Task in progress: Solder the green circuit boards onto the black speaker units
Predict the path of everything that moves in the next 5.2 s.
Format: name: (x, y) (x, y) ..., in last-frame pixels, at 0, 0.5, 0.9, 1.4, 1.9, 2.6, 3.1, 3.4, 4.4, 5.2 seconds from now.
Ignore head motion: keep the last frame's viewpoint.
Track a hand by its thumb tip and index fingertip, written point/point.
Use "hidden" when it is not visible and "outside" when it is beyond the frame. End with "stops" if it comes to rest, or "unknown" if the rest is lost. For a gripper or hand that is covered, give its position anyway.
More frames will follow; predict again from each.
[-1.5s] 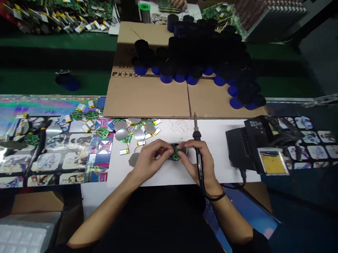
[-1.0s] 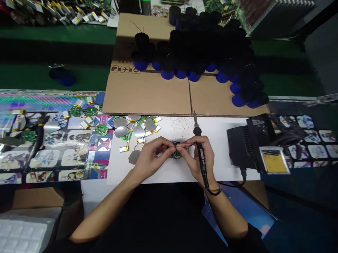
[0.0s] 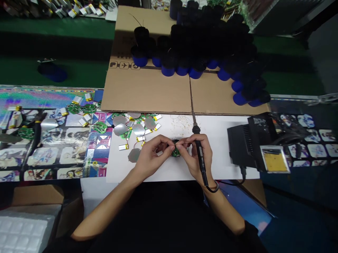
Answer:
black soldering iron: (200, 149) (201, 149) (202, 154) (200, 153) (214, 156) (224, 163) (220, 164) (219, 163) (231, 159) (197, 157)
right hand: (177, 145)/(188, 141) (178, 145)/(189, 142) (183, 150)/(189, 146) (181, 150)/(186, 144) (200, 151)/(198, 143) (207, 158)/(209, 155) (204, 161)/(203, 158) (203, 161)/(202, 158) (219, 155)/(223, 153) (182, 153)/(182, 146)

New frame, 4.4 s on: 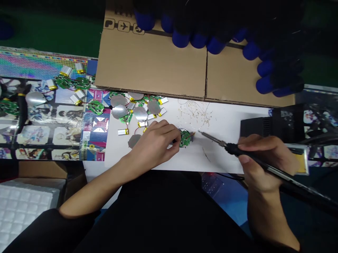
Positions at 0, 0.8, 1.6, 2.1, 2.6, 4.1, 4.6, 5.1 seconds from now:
black soldering iron: (254, 157) (206, 150) (225, 159) (223, 187) (221, 185) (225, 152) stops
black and blue speaker unit: (182, 137) (184, 134) (186, 135) (185, 134) (185, 134) (180, 133) (67, 7) outside
green circuit board with battery: (184, 138) (187, 135) (189, 136) (189, 136) (188, 135) (187, 132) outside outside
left hand: (176, 139)/(177, 144) (181, 142)/(183, 141) (184, 141)/(185, 142) (185, 140)/(184, 141) (184, 140)/(184, 141) (180, 144)/(175, 136) (88, 21)/(56, 12) (98, 7)/(70, 1)
right hand: (236, 151)/(243, 149) (189, 144)/(191, 136) (211, 152)/(212, 139) (207, 174)/(211, 167) (206, 172)/(207, 166) (216, 144)/(220, 141) stops

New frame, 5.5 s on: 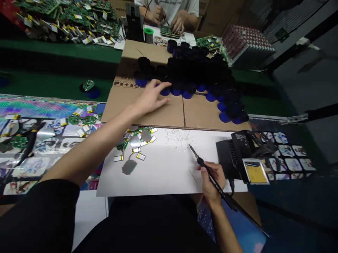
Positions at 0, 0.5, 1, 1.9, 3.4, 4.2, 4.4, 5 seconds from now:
black soldering iron: (209, 175) (164, 162) (193, 162) (209, 164) (183, 169) (189, 165) (188, 166) (214, 174)
black and blue speaker unit: (165, 88) (159, 92) (149, 144) (167, 161) stops
green circuit board with battery: hidden hidden (163, 154) (176, 149) (166, 163) stops
left hand: (169, 100)/(168, 87) (158, 95)/(160, 86) (145, 149)/(147, 142) (176, 149)/(175, 142) (166, 162)/(164, 161) (166, 162)/(164, 164) (163, 164)/(163, 165) (162, 163)/(164, 167)
right hand: (202, 166)/(203, 164) (154, 160)/(154, 156) (179, 159)/(182, 155) (186, 163)/(196, 156) (170, 172)/(170, 166) (169, 164)/(176, 159) (173, 167)/(175, 163) (198, 168)/(200, 164)

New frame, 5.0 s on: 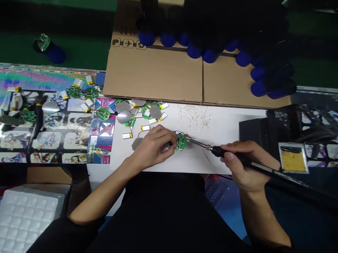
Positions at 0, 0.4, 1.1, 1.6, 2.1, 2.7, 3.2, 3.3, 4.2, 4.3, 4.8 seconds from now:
black soldering iron: (242, 160) (227, 164) (226, 163) (210, 159) (200, 148) (205, 151) (233, 189) (227, 187) (225, 184) (227, 182) (252, 173)
left hand: (174, 143)/(176, 147) (174, 143)/(176, 147) (173, 143)/(175, 147) (174, 143)/(175, 147) (177, 143)/(178, 144) (179, 145)/(181, 144) (182, 144)/(182, 143) (182, 144)/(181, 143) stops
right hand: (219, 151)/(223, 147) (207, 159)/(210, 156) (207, 157)/(211, 156) (194, 155)/(194, 147) (183, 146)/(183, 139) (190, 147)/(187, 141) (215, 176)/(218, 168) (211, 176)/(213, 169) (209, 170)/(210, 166) (209, 170)/(210, 164) (233, 162)/(245, 158)

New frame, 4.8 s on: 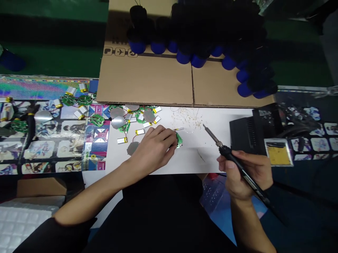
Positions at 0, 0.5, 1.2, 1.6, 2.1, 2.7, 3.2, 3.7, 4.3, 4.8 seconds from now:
black soldering iron: (240, 169) (231, 156) (161, 129) (192, 132) (244, 142) (223, 141) (212, 140) (215, 144) (191, 153) (197, 146)
black and blue speaker unit: (175, 139) (171, 139) (111, 98) (45, 52) stops
green circuit board with battery: (178, 140) (178, 138) (114, 92) (47, 42) stops
black and blue speaker unit: (137, 43) (137, 43) (137, 43) (136, 41) (172, 137) (177, 143) (177, 143) (177, 143) (174, 141) (173, 140)
green circuit board with battery: hidden hidden (157, 118) (168, 128) (195, 125) (185, 131) (178, 125) (192, 135) (175, 147) (175, 145)
right hand: (223, 159)/(234, 155) (220, 143)/(219, 134) (155, 126)/(152, 123) (182, 129)/(180, 126) (220, 131)/(229, 130) (199, 138)/(208, 131) (191, 139)/(199, 129) (188, 146)/(200, 134) (178, 154)/(176, 146) (176, 143)/(183, 136)

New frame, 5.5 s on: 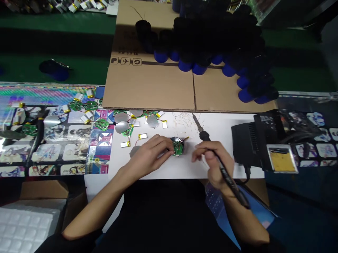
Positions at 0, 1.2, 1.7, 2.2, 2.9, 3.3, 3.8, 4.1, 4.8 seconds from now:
black soldering iron: (217, 156) (217, 165) (218, 164) (222, 165) (235, 163) (221, 155) (221, 156) (221, 156) (221, 168)
right hand: (202, 152)/(196, 146) (202, 162)/(202, 159) (201, 162)/(202, 158) (206, 161)/(206, 158) (218, 154)/(223, 152) (210, 148)/(216, 145) (210, 147)/(215, 145) (210, 147)/(215, 145) (206, 164)/(207, 161)

